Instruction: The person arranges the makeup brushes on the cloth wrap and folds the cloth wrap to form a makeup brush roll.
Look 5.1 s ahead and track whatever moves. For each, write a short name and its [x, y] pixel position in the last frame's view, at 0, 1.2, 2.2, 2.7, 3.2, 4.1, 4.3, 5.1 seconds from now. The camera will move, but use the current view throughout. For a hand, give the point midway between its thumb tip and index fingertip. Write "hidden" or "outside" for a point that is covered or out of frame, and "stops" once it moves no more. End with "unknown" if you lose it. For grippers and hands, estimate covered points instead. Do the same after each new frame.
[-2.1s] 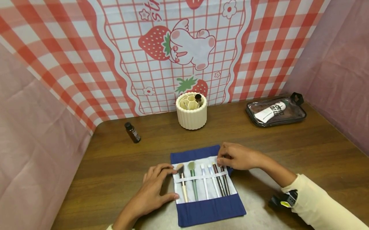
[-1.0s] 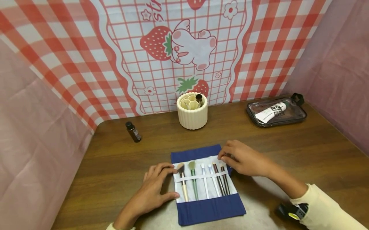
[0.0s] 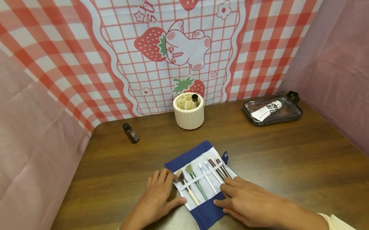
blue cloth makeup brush wrap: [204, 181] [203, 173] [200, 168] [200, 168] [199, 165] [198, 162] stops
left hand: [183, 189] [184, 202] [180, 187] [182, 191] [180, 183] [183, 180] [182, 177] [179, 168]
right hand: [217, 207] [231, 181] [229, 178] [230, 184] [226, 174] [224, 173] [224, 171] [222, 168]

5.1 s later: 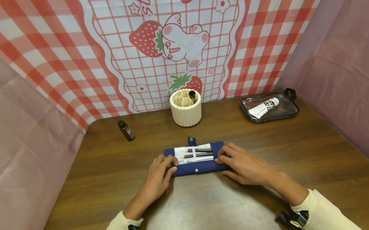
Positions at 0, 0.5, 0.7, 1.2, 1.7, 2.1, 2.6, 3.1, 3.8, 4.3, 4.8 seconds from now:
blue cloth makeup brush wrap: [195, 159] [195, 160] [195, 160] [196, 160] [196, 161] [195, 163] [192, 164] stops
left hand: [177, 167] [179, 171] [178, 169] [179, 159] [181, 156] [183, 160] stops
right hand: [219, 167] [218, 164] [217, 160] [216, 163] [214, 161] [201, 159] [195, 158] [196, 162] [195, 162] [195, 169] [195, 172]

